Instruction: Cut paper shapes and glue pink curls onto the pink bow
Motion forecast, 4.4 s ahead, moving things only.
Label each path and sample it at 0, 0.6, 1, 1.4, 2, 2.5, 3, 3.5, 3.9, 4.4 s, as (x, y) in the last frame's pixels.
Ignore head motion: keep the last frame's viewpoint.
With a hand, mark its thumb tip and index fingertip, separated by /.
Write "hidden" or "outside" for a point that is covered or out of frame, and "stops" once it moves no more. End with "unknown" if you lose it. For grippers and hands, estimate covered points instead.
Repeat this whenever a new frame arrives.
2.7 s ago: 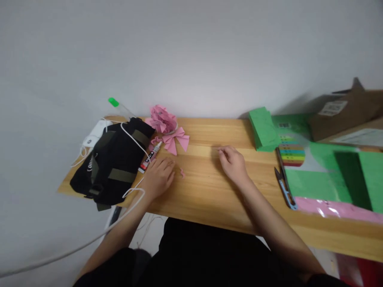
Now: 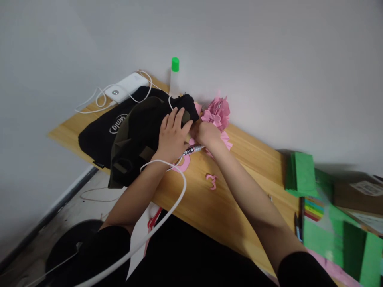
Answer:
black bag with olive straps: (147, 137) (149, 134) (150, 136) (150, 135) (151, 136) (150, 135) (150, 136) (158, 131) stops
pink paper curl: hidden (210, 149) (209, 166) stops
pink paper curl: hidden (210, 150) (210, 167) stops
pink paper curl: hidden hidden hidden hidden hidden hidden (194, 135) (235, 182) (233, 185) (233, 189)
left hand: (187, 142)/(192, 122) (187, 140)/(191, 123) (184, 134)/(190, 122) (181, 136)/(190, 122) (182, 135)/(190, 122) (182, 135)/(190, 121) (182, 135)/(191, 122) (211, 166)/(215, 164) (210, 176)/(210, 179) (208, 183)/(208, 186)
right hand: (191, 134)/(196, 130) (209, 152)/(207, 155) (196, 144)/(194, 145) (189, 142)/(192, 137) (192, 132)/(195, 126) (191, 134)/(193, 129) (194, 138)/(191, 135) (233, 184)/(231, 183) (227, 192)/(225, 190) (210, 191)/(209, 194)

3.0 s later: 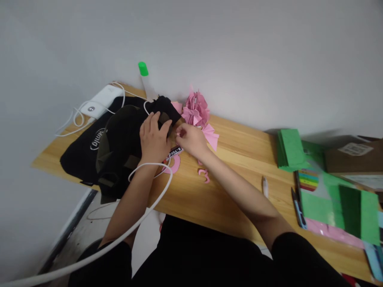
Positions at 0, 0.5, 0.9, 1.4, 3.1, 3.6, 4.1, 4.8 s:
black bag with olive straps: (132, 144) (145, 137) stops
pink paper curl: (203, 172) (203, 172) (203, 172) (205, 175) (208, 178) stops
pink paper curl: (200, 163) (200, 163) (200, 163) (200, 163) (203, 159) (209, 158) (232, 172) (253, 184)
pink paper curl: (178, 134) (228, 170) (227, 174) stops
left hand: (166, 137)/(172, 122) (200, 160)/(205, 158) (202, 171)/(203, 173) (201, 178)/(202, 181) (202, 162)/(197, 162) (205, 162)/(206, 166) (223, 176)/(225, 177) (243, 200)/(255, 198)
right hand: (178, 137)/(175, 134) (226, 173)/(224, 172) (222, 182)/(220, 180) (205, 185)/(206, 188) unknown

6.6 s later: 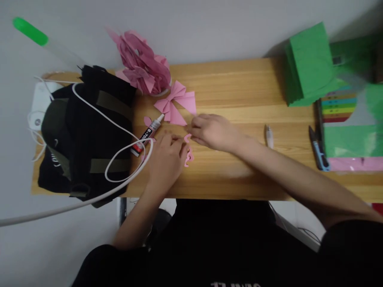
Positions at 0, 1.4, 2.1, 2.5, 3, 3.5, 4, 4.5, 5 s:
pink paper curl: (187, 160) (187, 160) (188, 158) (189, 158) (196, 171) (209, 178) (211, 175) (203, 171) (173, 161)
pink paper curl: (187, 138) (214, 160) hidden hidden hidden (207, 163) (207, 163) (209, 161) (211, 160)
left hand: (185, 144)/(184, 145) (209, 166)/(213, 171) (186, 162)/(186, 164) (183, 162)/(185, 166) (195, 175)/(194, 171) (200, 179)/(202, 176) (199, 180)/(204, 176) (192, 177)/(196, 176) (168, 169)/(170, 165)
right hand: (190, 132)/(190, 132) (212, 154)/(215, 165) (205, 164)/(206, 164) (191, 162)/(192, 170) (201, 171)/(198, 171) (211, 178)/(205, 178) (220, 172)/(212, 163) (214, 163)/(210, 158) (214, 165)/(217, 170)

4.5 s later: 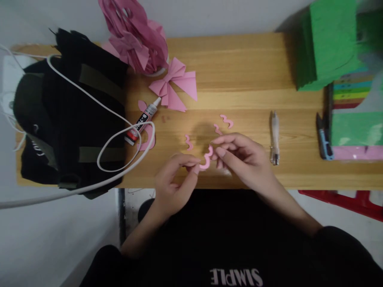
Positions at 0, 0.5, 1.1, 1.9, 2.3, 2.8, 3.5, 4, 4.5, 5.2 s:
pink paper curl: (206, 159) (172, 150) hidden hidden hidden (172, 151) stops
pink paper curl: (188, 143) (188, 143) (188, 143) (191, 141) (196, 141) (211, 144) (213, 145) (214, 147) stops
pink paper curl: (211, 150) (212, 150) (210, 152) (213, 161) (212, 160) (217, 151) (216, 150) (216, 149) (218, 150) (218, 151)
left hand: (193, 167)/(197, 165) (167, 159)/(168, 155) (182, 154)/(184, 151) (188, 148)/(189, 149) (188, 148)/(191, 150) (198, 153)/(205, 153) (202, 154)/(207, 155) (202, 154)/(209, 154) (205, 158)/(214, 155) (208, 158)/(215, 158)
right hand: (217, 151)/(213, 146) (215, 155)/(218, 160) (210, 155)/(214, 160) (208, 152)/(211, 156) (207, 153)/(211, 158) (219, 141)/(225, 146) (221, 139)/(227, 146) (220, 138)/(226, 145) (217, 138)/(225, 144) (217, 137)/(225, 145)

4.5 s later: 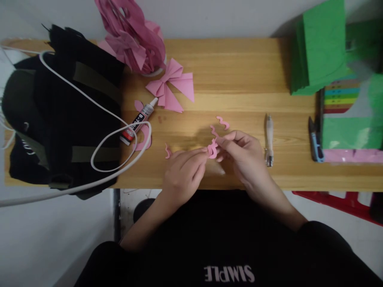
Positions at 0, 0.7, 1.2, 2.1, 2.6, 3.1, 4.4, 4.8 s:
pink paper curl: (211, 149) (211, 149) (208, 148) (211, 151) (211, 151) (210, 152) (213, 165) (210, 164)
pink paper curl: (213, 151) (214, 152) (213, 153) (213, 154) (213, 154) (211, 154) (214, 166) (211, 165)
left hand: (201, 158)/(210, 156) (203, 159)/(211, 159) (202, 156)/(209, 155) (204, 161)/(213, 160) (206, 165)/(215, 161) (208, 163)/(214, 164) (212, 177)/(210, 172) (213, 169)/(213, 171)
right hand: (213, 139)/(221, 146) (213, 139)/(221, 146) (213, 142)/(222, 147) (212, 142)/(221, 148) (210, 145)/(219, 148) (208, 146)/(215, 149) (215, 157)/(209, 159) (209, 158)/(206, 160)

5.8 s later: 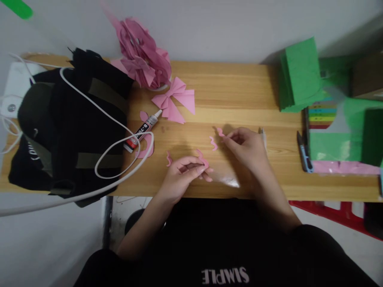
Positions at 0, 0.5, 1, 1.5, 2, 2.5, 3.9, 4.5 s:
pink paper curl: (202, 159) (205, 162) (206, 162) (206, 163) (205, 163) (205, 163) (205, 166) (205, 167)
pink paper curl: (221, 132) (218, 160) (215, 160) (215, 159) (210, 160) (211, 160) (206, 163) (207, 163)
pink paper curl: (203, 161) (207, 163) (207, 164) (207, 165) (207, 164) (206, 165) (206, 168) (206, 168)
left hand: (207, 167)/(203, 167) (211, 172)/(211, 169) (210, 173)/(210, 170) (210, 173)/(212, 170) (210, 173)/(212, 170) (211, 174)/(212, 171) (212, 171)/(214, 173) (206, 171)/(209, 171)
right hand: (223, 138)/(226, 142) (224, 167)/(231, 175) (220, 168)/(228, 177) (219, 166)/(228, 175) (215, 168)/(224, 176) (217, 167)/(225, 176) (209, 169)/(220, 176) (209, 169)/(220, 176)

